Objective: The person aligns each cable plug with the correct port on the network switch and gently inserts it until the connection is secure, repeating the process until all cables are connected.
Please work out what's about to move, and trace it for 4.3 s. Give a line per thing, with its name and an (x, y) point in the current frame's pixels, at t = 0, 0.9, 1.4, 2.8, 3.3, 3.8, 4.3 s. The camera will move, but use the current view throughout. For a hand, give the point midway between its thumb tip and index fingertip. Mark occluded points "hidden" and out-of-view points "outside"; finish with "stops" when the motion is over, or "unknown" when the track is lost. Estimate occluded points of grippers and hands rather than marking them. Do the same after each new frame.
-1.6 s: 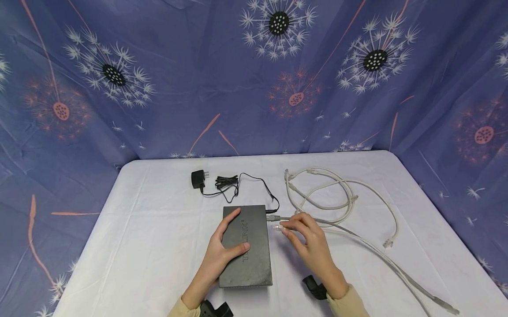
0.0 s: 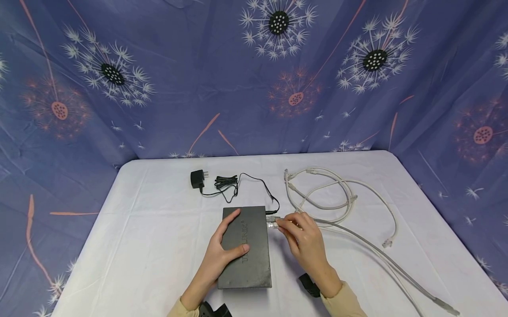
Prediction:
right hand: (282, 225) (282, 227) (282, 231) (278, 236) (278, 233) (290, 215) (300, 196)

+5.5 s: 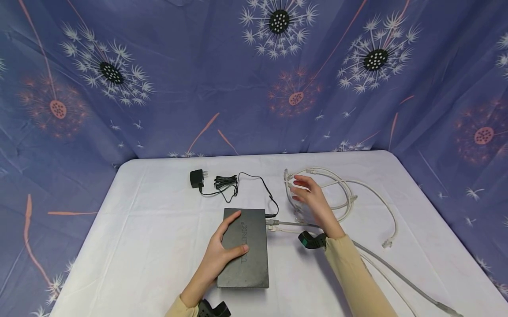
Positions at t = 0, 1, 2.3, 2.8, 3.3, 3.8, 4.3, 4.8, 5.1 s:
curved white ethernet cable: (341, 219) (341, 218) (344, 219) (345, 218) (347, 219) (349, 221) (354, 223) (358, 226) (365, 227)
right hand: (298, 182) (295, 183) (300, 180) (301, 181) (300, 186) (302, 191) (305, 198) (305, 207) (304, 212)

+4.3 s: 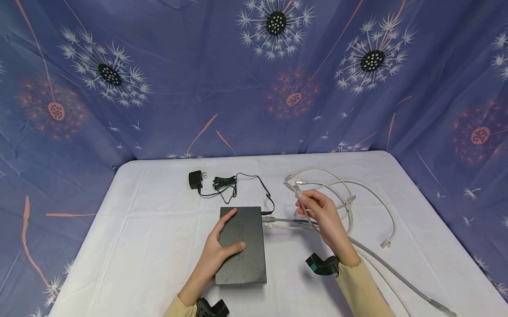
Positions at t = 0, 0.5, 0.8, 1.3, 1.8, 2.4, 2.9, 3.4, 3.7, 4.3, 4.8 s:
curved white ethernet cable: (351, 223) (355, 226) (362, 227) (371, 231) (372, 235) (371, 238) (369, 236) stops
right hand: (303, 198) (303, 207) (302, 212) (299, 222) (294, 234) (289, 240) (286, 239) (284, 240) (283, 240) (279, 240) (278, 242)

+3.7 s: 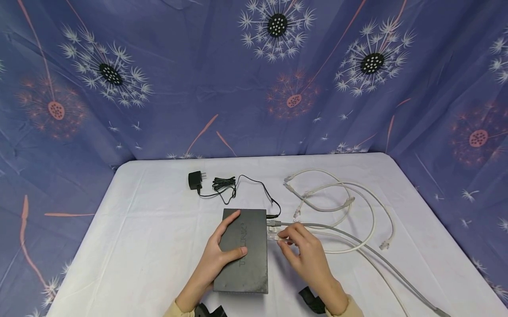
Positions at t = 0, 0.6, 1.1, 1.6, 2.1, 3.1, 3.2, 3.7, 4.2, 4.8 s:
curved white ethernet cable: (368, 238) (366, 239) (369, 243) (369, 244) (368, 246) (370, 249) (357, 240) stops
right hand: (283, 241) (279, 241) (278, 242) (278, 243) (276, 246) (276, 244) (277, 241) (291, 222) (304, 208) (309, 204)

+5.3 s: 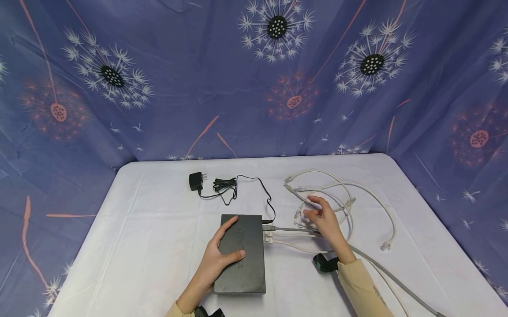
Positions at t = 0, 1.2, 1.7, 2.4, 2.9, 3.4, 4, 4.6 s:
short white ethernet cable: (311, 204) (315, 208) (320, 206) (318, 209) (319, 213) (318, 215) (315, 216) (315, 222)
right hand: (311, 204) (312, 205) (313, 205) (312, 210) (308, 213) (301, 216) (299, 220) (304, 221)

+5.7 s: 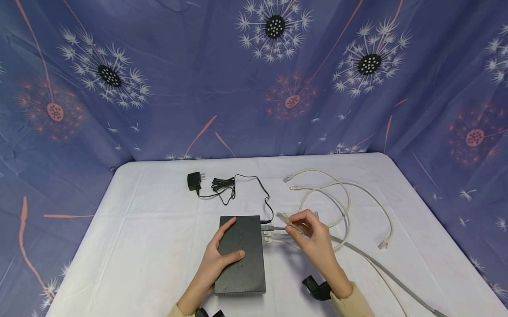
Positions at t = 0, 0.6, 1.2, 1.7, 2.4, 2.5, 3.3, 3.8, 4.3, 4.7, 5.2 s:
short white ethernet cable: (310, 234) (327, 240) (324, 243) (323, 243) (325, 244) (326, 244) (327, 246) (328, 247) (326, 246) (330, 235) (330, 235)
right hand: (292, 226) (287, 240) (283, 250) (282, 253) (283, 256) (283, 256) (282, 256) (283, 254) (283, 252) (291, 238) (301, 227)

